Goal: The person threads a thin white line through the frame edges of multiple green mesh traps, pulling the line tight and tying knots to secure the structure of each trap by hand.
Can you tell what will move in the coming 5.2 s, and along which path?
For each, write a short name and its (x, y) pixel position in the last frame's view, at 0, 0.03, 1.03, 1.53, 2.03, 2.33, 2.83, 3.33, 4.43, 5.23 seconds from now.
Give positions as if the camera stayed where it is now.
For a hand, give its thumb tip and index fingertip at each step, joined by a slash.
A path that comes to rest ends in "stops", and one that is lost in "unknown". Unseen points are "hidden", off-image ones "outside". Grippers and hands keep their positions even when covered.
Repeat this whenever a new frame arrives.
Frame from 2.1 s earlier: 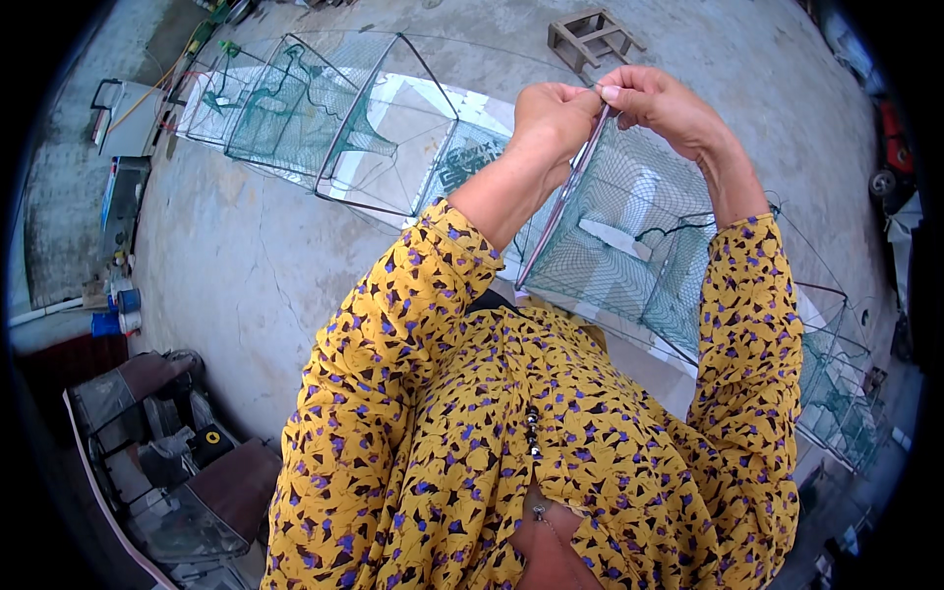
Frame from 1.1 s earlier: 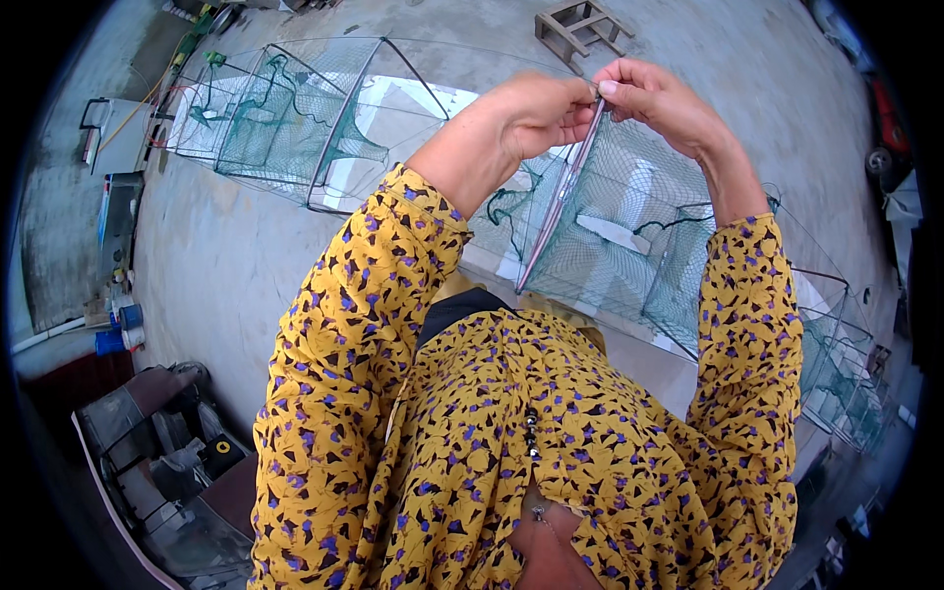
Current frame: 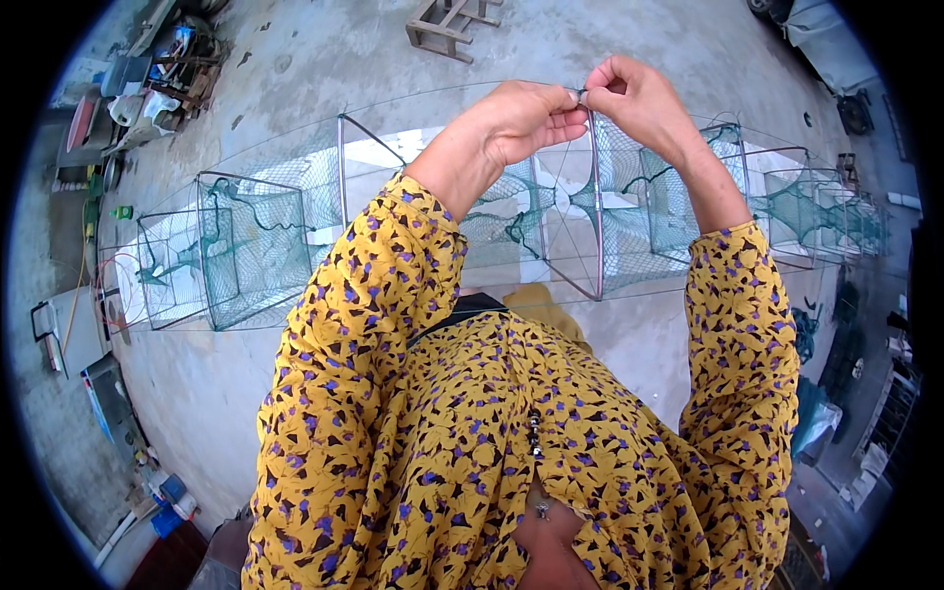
thin dark twine: (580, 96) (578, 96) (553, 94) (562, 84) (560, 88) (543, 96) (577, 85) (609, 78) (611, 88) (610, 86)
left hand: (575, 94)/(581, 98) (572, 94)/(578, 98) (544, 97)/(559, 100) (557, 96)/(557, 90) (558, 100)/(554, 92) (526, 102)/(528, 110) (562, 75)/(561, 91) (612, 67)/(606, 80) (617, 75)/(612, 81) (596, 78)/(589, 84)
right hand: (592, 94)/(595, 88) (589, 93)/(592, 88) (565, 95)/(558, 85) (569, 60)/(574, 64) (569, 53)/(571, 62) (556, 78)/(555, 73) (590, 67)/(590, 65) (614, 72)/(629, 69) (614, 95)/(611, 92) (609, 84)/(605, 77)

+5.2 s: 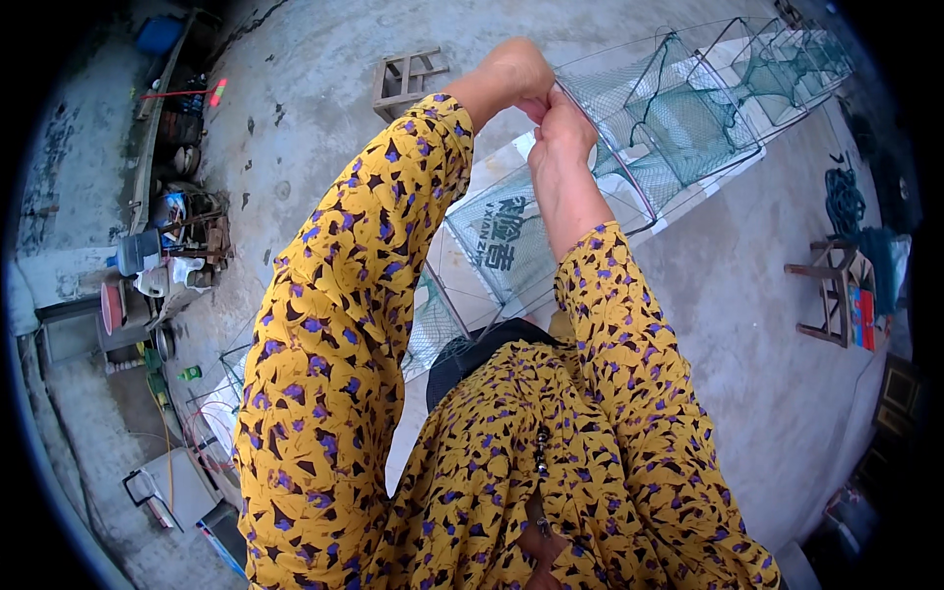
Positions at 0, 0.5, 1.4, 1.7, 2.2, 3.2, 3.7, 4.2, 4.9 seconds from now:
thin dark twine: (553, 86) (540, 86) (541, 88) (542, 88) (535, 90) (543, 93) (555, 99) (536, 92) (531, 92)
left hand: (538, 80)/(533, 88) (535, 85)/(534, 96) (532, 88)/(525, 99) (532, 88)/(525, 99) (537, 91)/(536, 99) (533, 99)/(531, 94) (530, 103)/(533, 96) stops
right hand: (550, 86)/(544, 79) (541, 91)/(536, 90) (541, 94)/(536, 92) (541, 92)/(533, 89) (540, 94)/(528, 99) (540, 94)/(527, 94) (539, 94)/(530, 99) (534, 97)/(519, 98) (528, 95)/(516, 94)

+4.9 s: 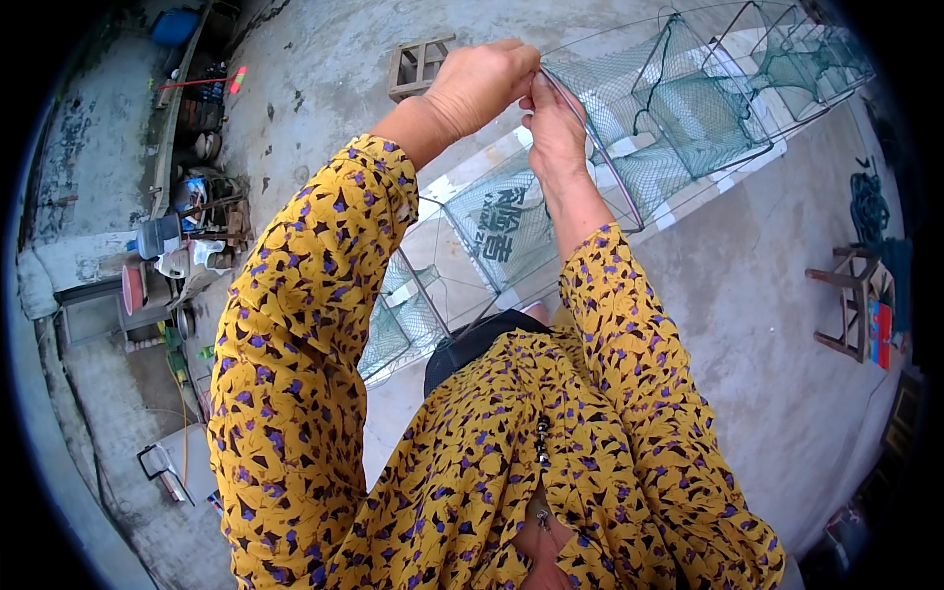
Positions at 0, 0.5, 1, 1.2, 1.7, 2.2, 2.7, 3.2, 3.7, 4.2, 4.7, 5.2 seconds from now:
thin dark twine: (538, 71) (548, 76) (525, 65) (520, 65) (523, 75) (517, 76) (502, 76) (481, 75) (518, 53) (556, 90) (512, 133) (437, 202)
left hand: (530, 78)/(531, 70) (529, 79)/(525, 69) (517, 59)/(511, 49) (506, 58)/(506, 47) (510, 76)/(523, 59) (500, 86)/(506, 70) (488, 74)/(491, 62) (450, 73)/(451, 61) (484, 41)/(486, 40) (398, 183)/(406, 154) (555, 346)/(561, 335) (502, 224)/(479, 219)
right hand: (536, 75)/(524, 75) (537, 77)/(521, 80) (532, 80)/(520, 80) (530, 83)/(518, 83) (526, 88)/(508, 95) (516, 94)/(500, 100) (502, 98)/(489, 103) (488, 97)/(480, 95) (518, 79)/(510, 82) (589, 31)/(586, 9) (536, 125)/(519, 127) (434, 180)/(431, 175)

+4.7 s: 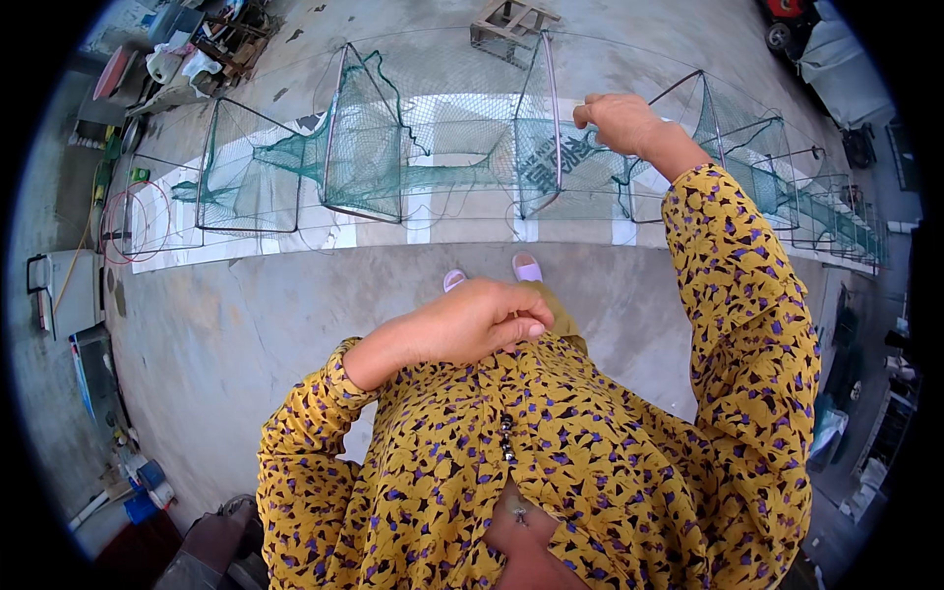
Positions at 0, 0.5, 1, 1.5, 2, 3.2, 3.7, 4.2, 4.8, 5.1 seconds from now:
thin dark twine: (578, 125) (485, 140) (445, 131) (386, 175) (559, 85) (463, 139) (463, 138) (459, 131) (442, 108) (440, 83)
left hand: (542, 336)/(547, 327) (532, 195)/(511, 178) (464, 139)/(449, 138) (454, 142)/(449, 141) (453, 134)/(444, 136) (458, 138)/(462, 142) (457, 135)/(461, 138) (456, 135)/(458, 137) (447, 136)/(438, 129) (447, 123)/(446, 123)
right hand: (604, 132)/(587, 124) (497, 118)/(498, 113) (451, 124)/(449, 119) (395, 237)/(383, 226) unknown

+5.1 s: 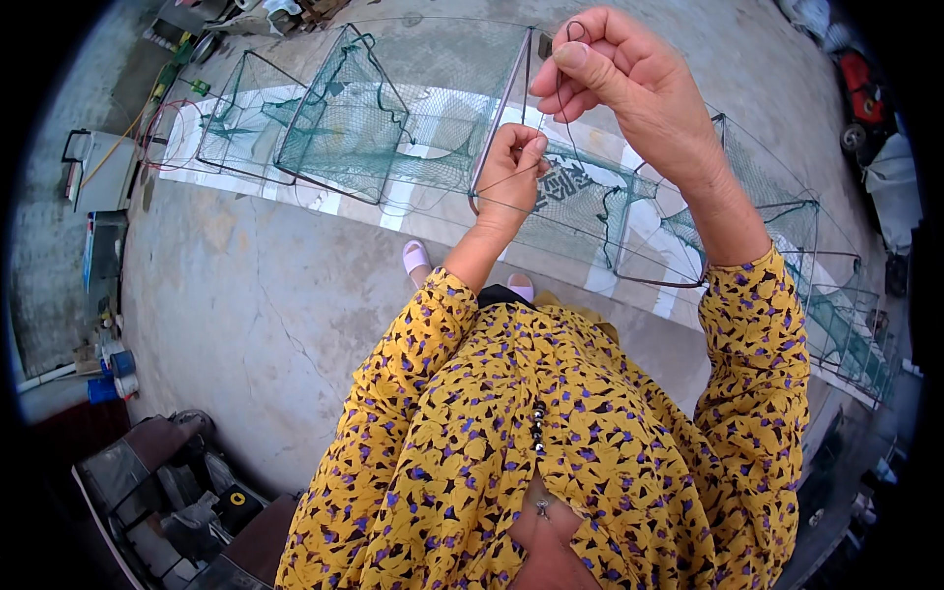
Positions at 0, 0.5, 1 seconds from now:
thin dark twine: (562, 100) (538, 176) (526, 168)
left hand: (545, 141)/(543, 141) (527, 139)/(525, 139) (510, 133)/(510, 138)
right hand: (556, 43)/(530, 28) (550, 195)/(557, 195) (533, 184)/(537, 170)

